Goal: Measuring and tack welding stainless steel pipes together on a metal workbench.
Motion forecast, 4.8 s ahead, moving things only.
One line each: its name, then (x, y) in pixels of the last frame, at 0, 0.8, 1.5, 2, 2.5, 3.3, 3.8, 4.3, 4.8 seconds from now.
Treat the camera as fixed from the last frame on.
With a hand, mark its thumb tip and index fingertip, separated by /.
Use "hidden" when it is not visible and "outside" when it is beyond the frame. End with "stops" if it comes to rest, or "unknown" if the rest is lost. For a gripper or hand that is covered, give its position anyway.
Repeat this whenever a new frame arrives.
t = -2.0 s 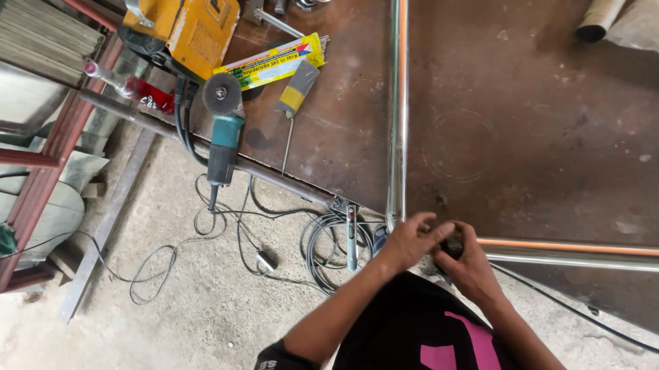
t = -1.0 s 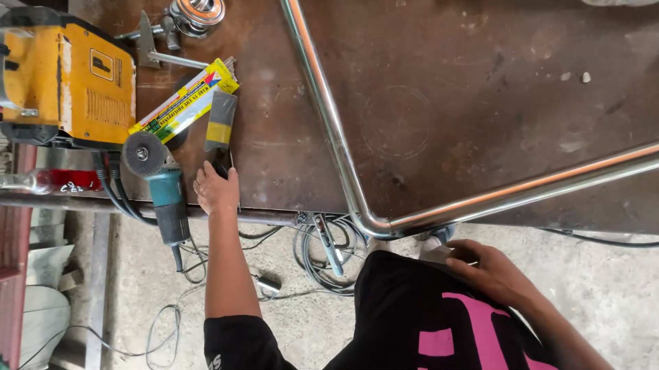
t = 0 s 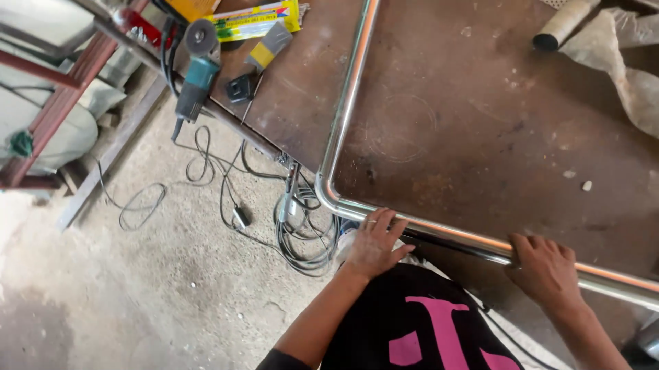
L-shaped stainless steel pipe: (329, 197) (321, 211) (313, 233) (413, 245) (311, 223) (468, 236) (472, 229) (527, 205) (514, 186)
left hand: (411, 246)/(405, 220) (401, 239)/(406, 226) (429, 254)/(427, 224) (408, 231)/(389, 214) (418, 237)/(417, 218) (392, 243)/(370, 218) (364, 273)/(359, 231) (221, 312)/(256, 298) (263, 293)/(283, 298)
right hand: (508, 268)/(512, 236) (523, 265)/(521, 259) outside (480, 309)/(480, 282) (467, 328)/(466, 298) (470, 265)/(473, 241) (405, 246)/(404, 227) (444, 244)/(444, 236) (400, 297)/(407, 287)

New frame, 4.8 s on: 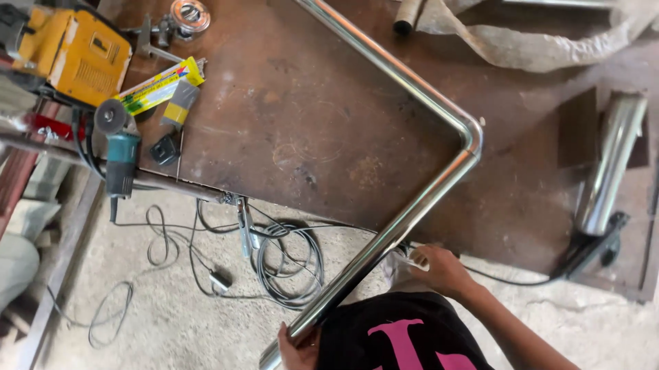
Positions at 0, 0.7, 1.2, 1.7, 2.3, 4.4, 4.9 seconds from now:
L-shaped stainless steel pipe: (473, 139) (466, 198) (486, 145) (506, 116) (525, 72) (544, 95) (544, 95)
left hand: (281, 326)/(303, 325) outside outside (318, 336)/(316, 334) (322, 258)/(317, 250) (392, 3)/outside outside
right hand: (410, 271)/(413, 261) (326, 356)/(328, 350) (425, 357)/(427, 360) (439, 349)/(448, 348) (484, 306)/(513, 311) unknown

